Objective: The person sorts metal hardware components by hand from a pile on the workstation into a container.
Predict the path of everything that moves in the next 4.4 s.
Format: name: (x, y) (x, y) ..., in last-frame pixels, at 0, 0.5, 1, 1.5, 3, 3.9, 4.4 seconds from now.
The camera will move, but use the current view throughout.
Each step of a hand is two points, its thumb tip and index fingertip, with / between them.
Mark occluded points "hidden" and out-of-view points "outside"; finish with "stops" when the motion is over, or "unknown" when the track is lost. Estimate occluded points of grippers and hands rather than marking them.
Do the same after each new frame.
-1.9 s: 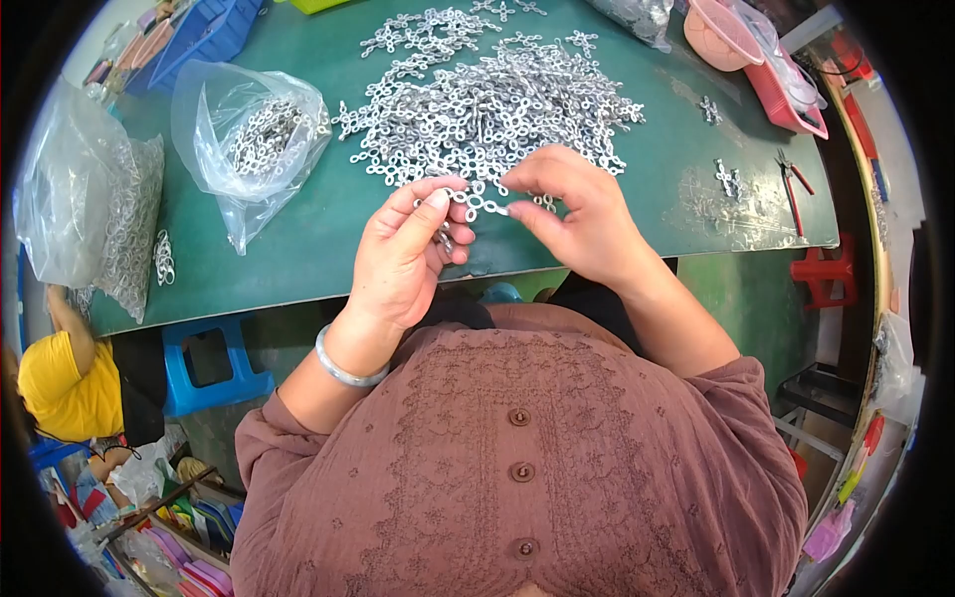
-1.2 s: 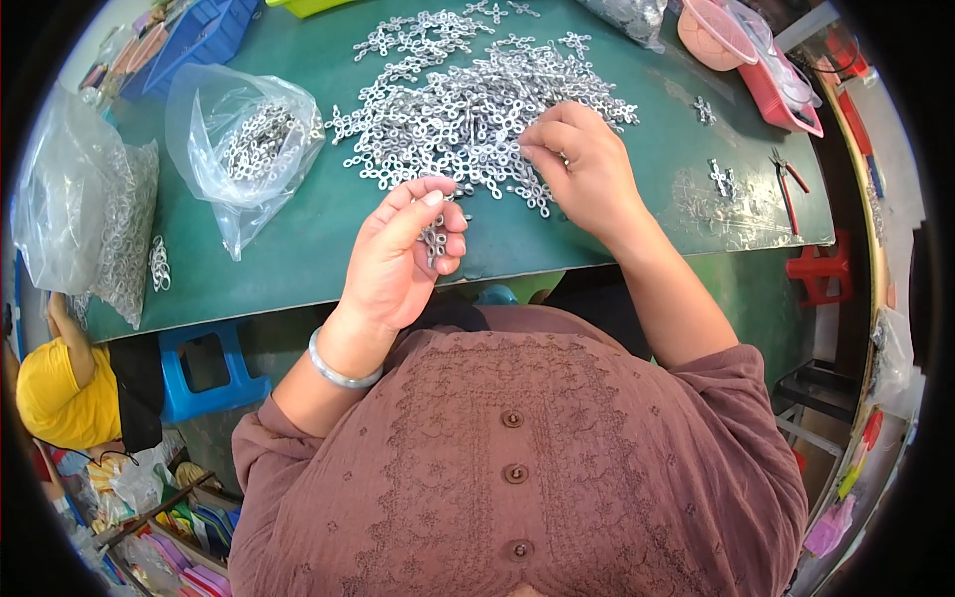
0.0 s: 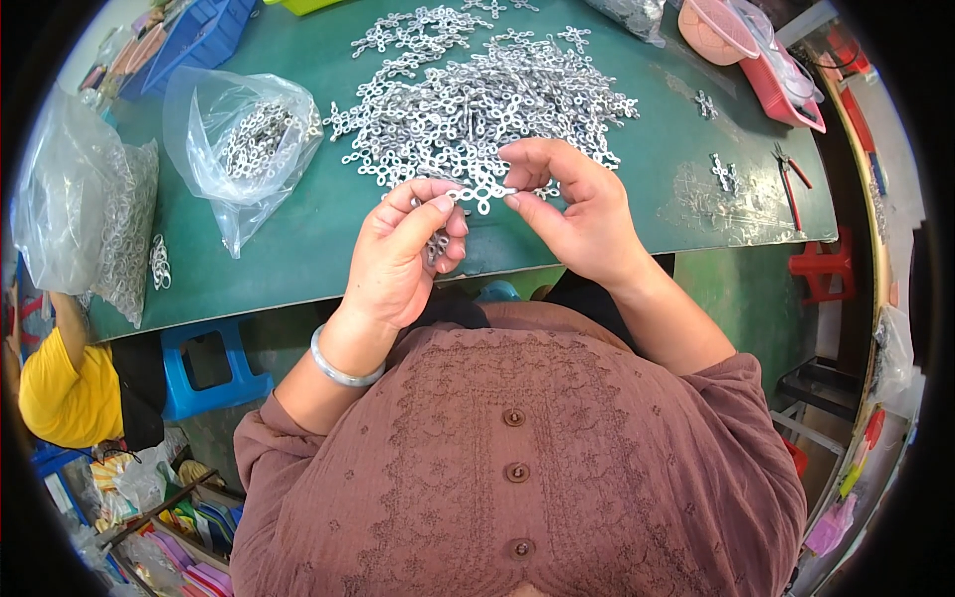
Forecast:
silver looped metal cross: hidden hidden hidden (517, 127) (481, 183) hidden hidden
left hand: (443, 198)/(452, 192) (442, 192)/(454, 192) (432, 200)/(445, 189) (439, 187)/(452, 183) (442, 190)/(453, 177) (426, 193)/(433, 188) (447, 183)/(459, 175)
right hand: (516, 197)/(507, 153) (513, 202)/(504, 159) (538, 104)/(527, 93) (539, 125)/(539, 119) (518, 191)/(514, 177) (538, 103)/(543, 93) (536, 113)/(532, 116)

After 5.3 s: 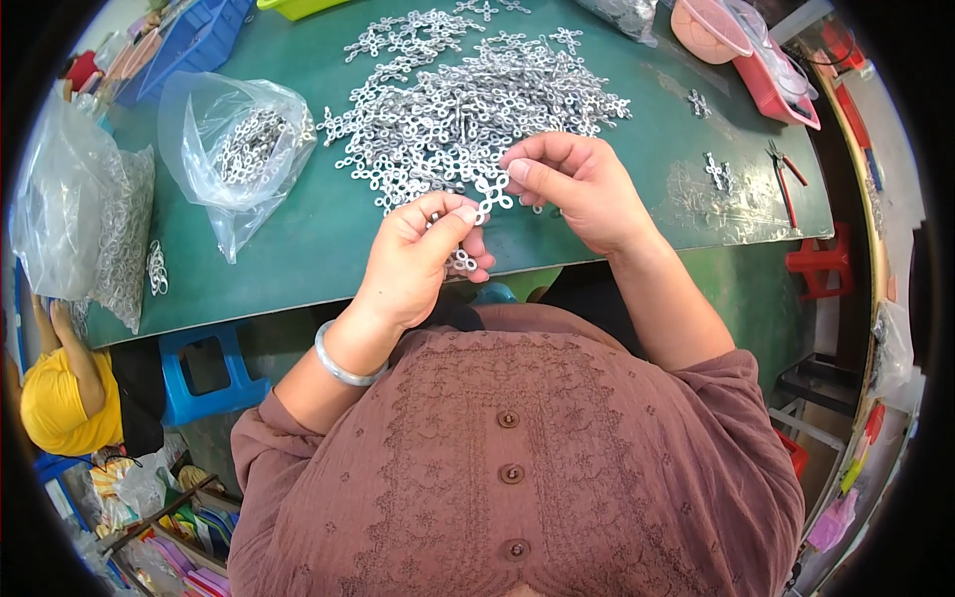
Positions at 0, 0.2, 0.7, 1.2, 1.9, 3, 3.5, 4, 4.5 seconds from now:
handful of silver metal crosses: (458, 258) (452, 257) (451, 259) (447, 249) (440, 228) (437, 246) (438, 246) (441, 244) (435, 235)
silver looped metal cross: hidden hidden hidden hidden (520, 132) (479, 185) (479, 185) (478, 185) hidden
left hand: (468, 206)/(481, 218) (459, 203)/(478, 217) (463, 205)/(473, 215) (459, 205)/(458, 199) (423, 188)/(437, 189) (438, 181)/(447, 186) (439, 189)/(450, 175) (434, 187)/(450, 172) (428, 187)/(433, 192)
right hand: (515, 165)/(505, 164) (519, 163)/(506, 162) (525, 168)/(514, 161) (526, 182)/(513, 148) (532, 137)/(533, 125) (515, 190)/(517, 180) (515, 197)/(515, 182) (515, 193)/(508, 160) (528, 132)/(528, 114)

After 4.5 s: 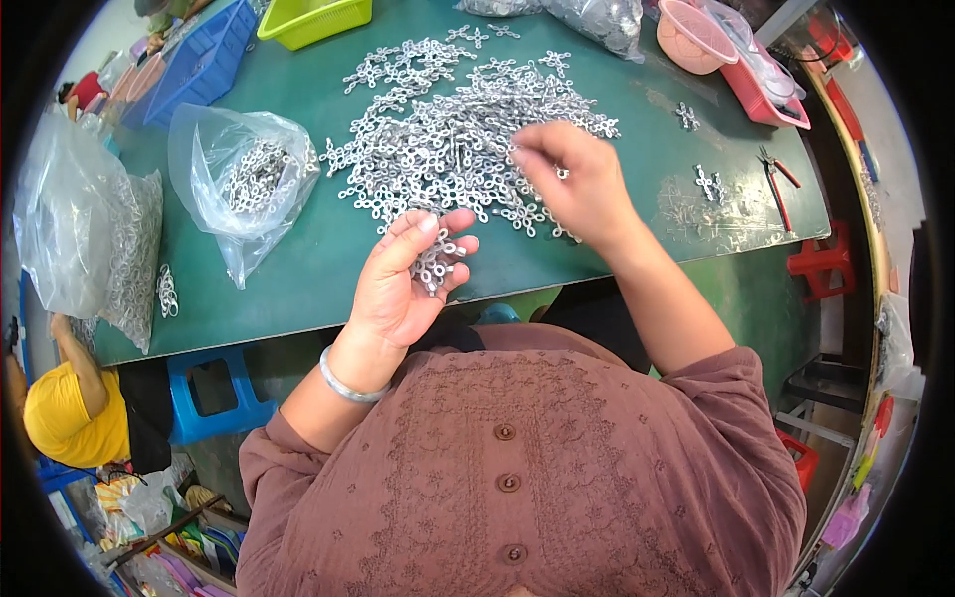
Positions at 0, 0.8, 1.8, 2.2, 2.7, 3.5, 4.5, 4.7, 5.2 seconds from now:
handful of silver metal crosses: (434, 261) (433, 255) (437, 263) (439, 266) (438, 265) (440, 268) (256, 155) (280, 154) hidden
silver looped metal cross: hidden (531, 113) (474, 200) (474, 203) (475, 203) (481, 207) hidden hidden hidden
left hand: (427, 216)/(432, 220) (437, 215)/(444, 197) unknown
right hand: (520, 159)/(520, 140) (543, 113)/(541, 112) (506, 186)/(491, 189) (505, 202)/(491, 190) (505, 201)/(492, 191) (513, 211)/(499, 189) (536, 175)/(515, 121) (528, 174)/(505, 120) (542, 172)/(524, 142)

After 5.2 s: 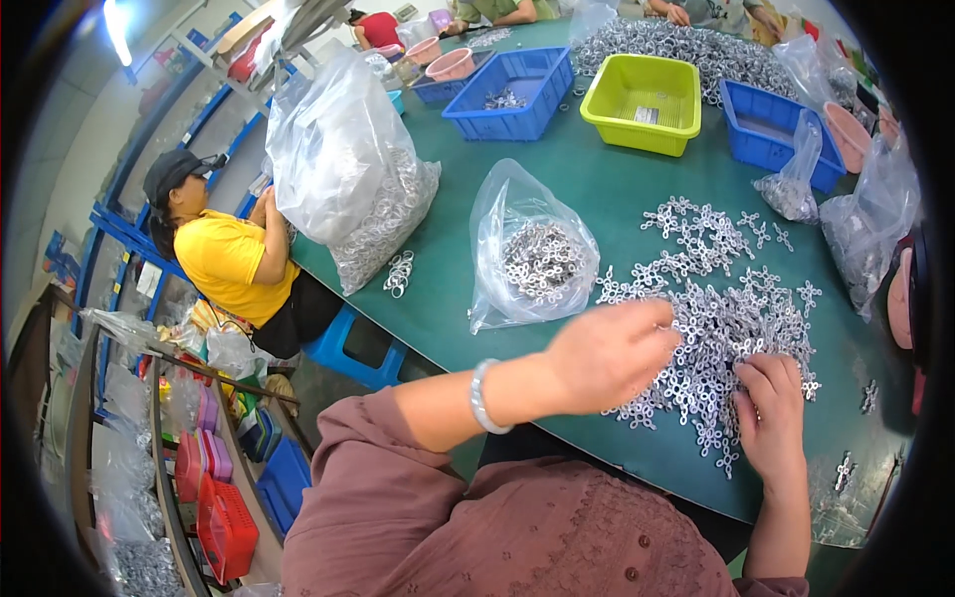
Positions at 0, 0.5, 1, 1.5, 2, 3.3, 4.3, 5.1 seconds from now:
silver looped metal cross: hidden hidden hidden (731, 321) (725, 314) (731, 330) (846, 459) (841, 461)
left hand: (659, 354)/(672, 323) (692, 383)/(705, 337) (717, 348)/(726, 326) (712, 307)/(714, 321) (697, 301)/(704, 308) (705, 323)/(716, 321) (697, 330)/(708, 332) (702, 340)/(710, 341)
right hand: (743, 403)/(746, 373) (760, 389)/(758, 368) (760, 376)/(767, 337) (741, 343)/(758, 289) (750, 328)/(741, 327) (753, 344)/(747, 332) (846, 474)/(849, 470) (828, 471)/(832, 468)

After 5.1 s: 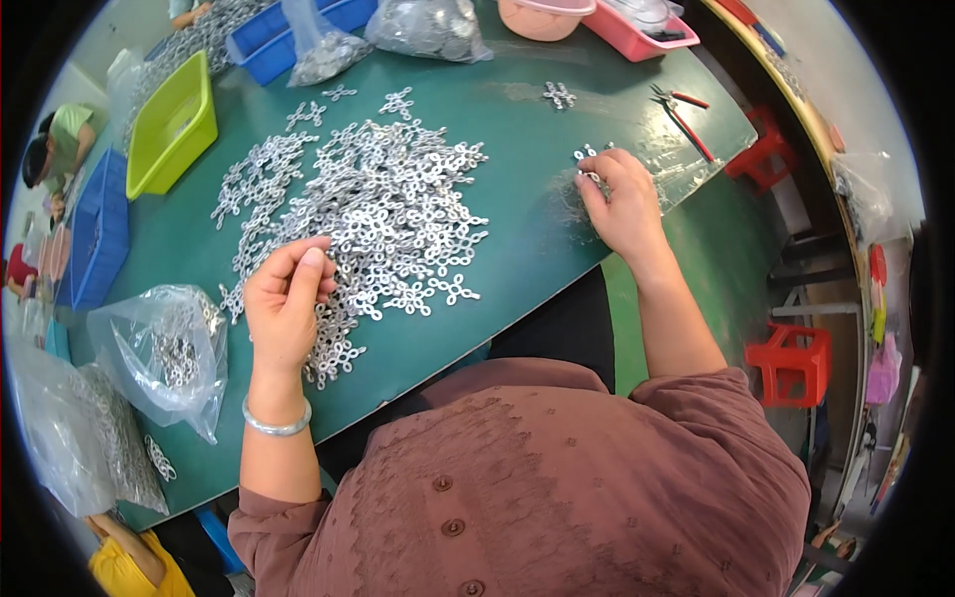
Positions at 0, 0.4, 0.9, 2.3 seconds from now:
silver looped metal cross: hidden hidden (385, 178) (338, 228)
right hand: (585, 178)/(587, 171) (475, 158)/(463, 149) (407, 168)/(402, 165) (348, 198)/(337, 199)

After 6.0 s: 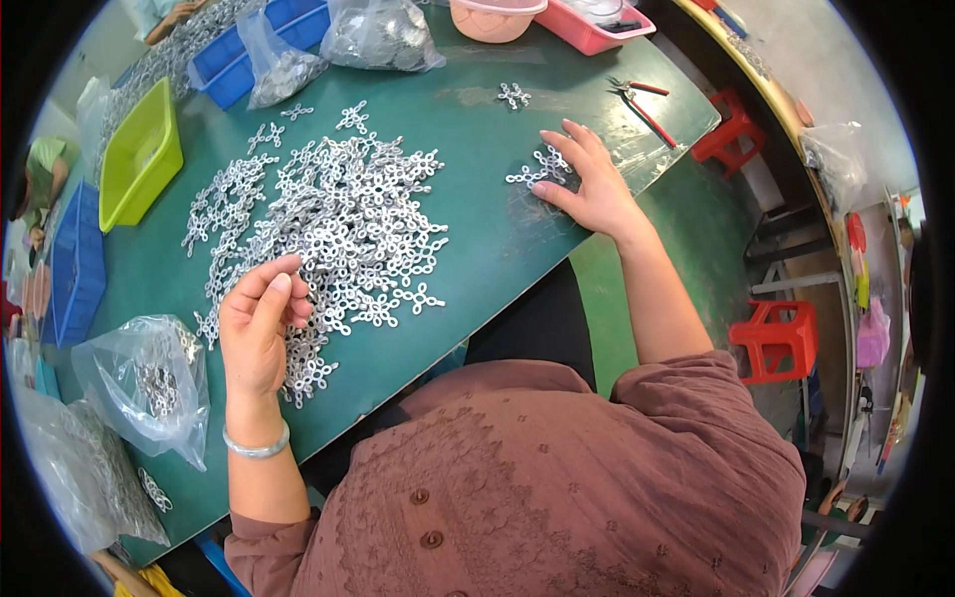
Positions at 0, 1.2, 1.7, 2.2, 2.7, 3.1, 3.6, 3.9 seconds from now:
small cluster of silver metal crosses: (552, 164) (536, 256) (515, 316) (443, 370) (394, 379) (367, 352) (341, 381) (339, 385)
silver looped metal cross: hidden hidden hidden hidden (427, 152) (369, 282) (340, 317) (339, 323)
right hand: (544, 181)/(550, 137) (548, 277)/(527, 244) (537, 312)/(517, 291) (472, 331)/(447, 305) (451, 147)/(449, 140) (404, 269)/(403, 259) (367, 313)/(365, 305) (364, 317)/(360, 308)

